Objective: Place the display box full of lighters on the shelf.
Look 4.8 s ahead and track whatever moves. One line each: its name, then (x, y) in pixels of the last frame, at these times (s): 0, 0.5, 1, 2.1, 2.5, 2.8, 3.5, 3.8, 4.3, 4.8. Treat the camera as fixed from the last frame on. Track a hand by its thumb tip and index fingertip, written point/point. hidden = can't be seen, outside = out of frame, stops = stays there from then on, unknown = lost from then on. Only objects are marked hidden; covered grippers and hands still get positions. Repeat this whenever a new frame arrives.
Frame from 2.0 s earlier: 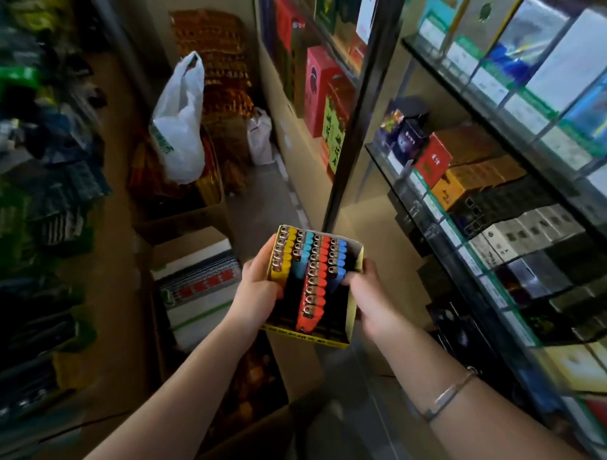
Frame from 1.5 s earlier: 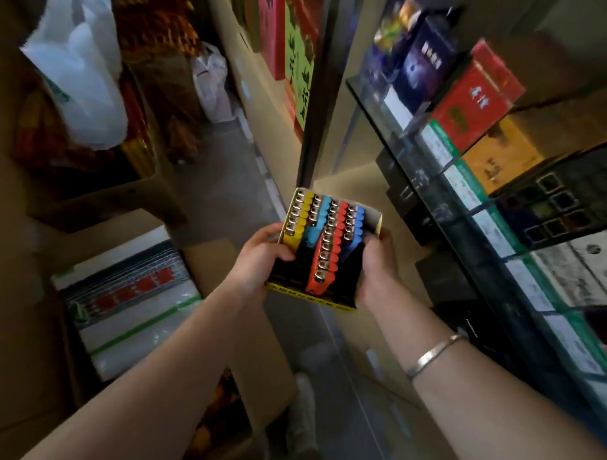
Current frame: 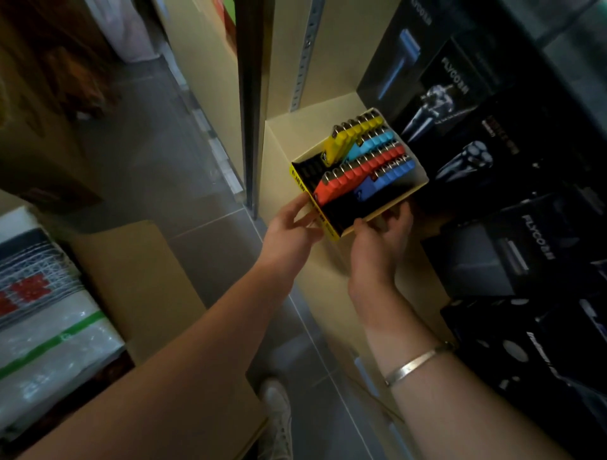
yellow display box of lighters, partly filled: (358, 171) (344, 126) (345, 113) (350, 122) (350, 122) (350, 122) hidden hidden hidden hidden
left hand: (317, 239)/(315, 195) (302, 195)/(302, 145) (305, 171)/(300, 133) unknown
right hand: (355, 225)/(400, 203) (346, 174)/(378, 156) (325, 175)/(377, 150) unknown

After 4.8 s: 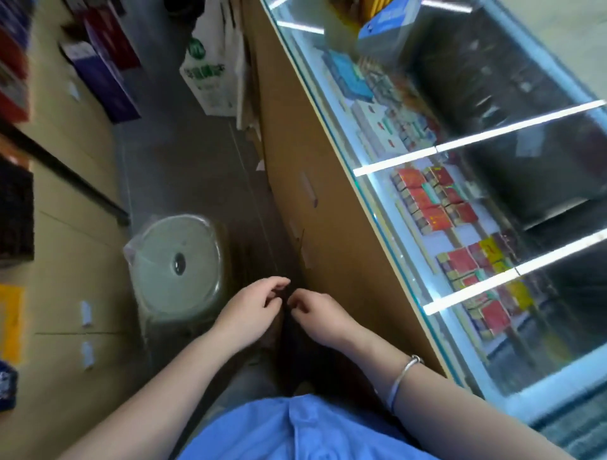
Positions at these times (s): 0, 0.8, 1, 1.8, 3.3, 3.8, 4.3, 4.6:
blue and orange display box full of lighters: (389, 13) (389, 13) (389, 13) (375, 7) (524, 220) (536, 237) (590, 378) outside
left hand: (278, 297)/(290, 278) (369, 66)/(387, 51) (367, 84)/(383, 72) outside (557, 142)/(557, 162) (595, 159)/(591, 178) outside outside
right hand: (293, 306)/(285, 303) (394, 87)/(389, 80) (395, 91)/(391, 83) outside outside outside outside outside

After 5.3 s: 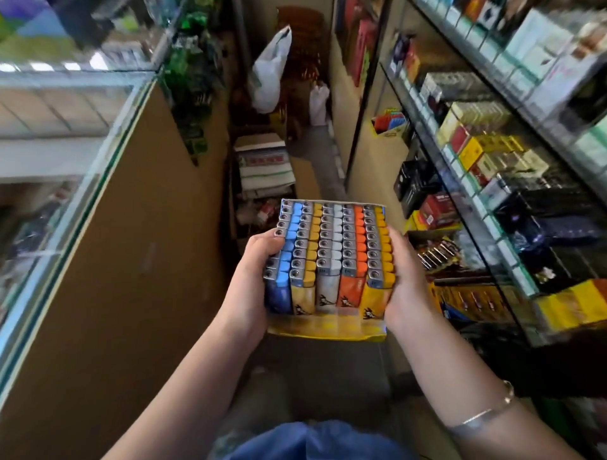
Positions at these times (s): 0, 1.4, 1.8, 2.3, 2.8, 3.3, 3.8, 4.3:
blue and orange display box full of lighters: (328, 267) (357, 96) (356, 121) (380, 142) (385, 149) (386, 151) (390, 143) (394, 140)
left hand: (281, 239)/(294, 231) (343, 78)/(340, 88) (350, 110)/(347, 113) (373, 133)/(374, 130) (379, 137)/(383, 136) (362, 154)/(362, 156) (365, 151)/(369, 146) (371, 146)/(374, 138)
right hand: (377, 221)/(354, 228) (379, 79)/(366, 92) (367, 114)/(367, 120) (389, 136)/(393, 144) (394, 149)/(401, 153) (396, 153)/(400, 160) (374, 155)/(400, 151) (377, 155)/(406, 150)

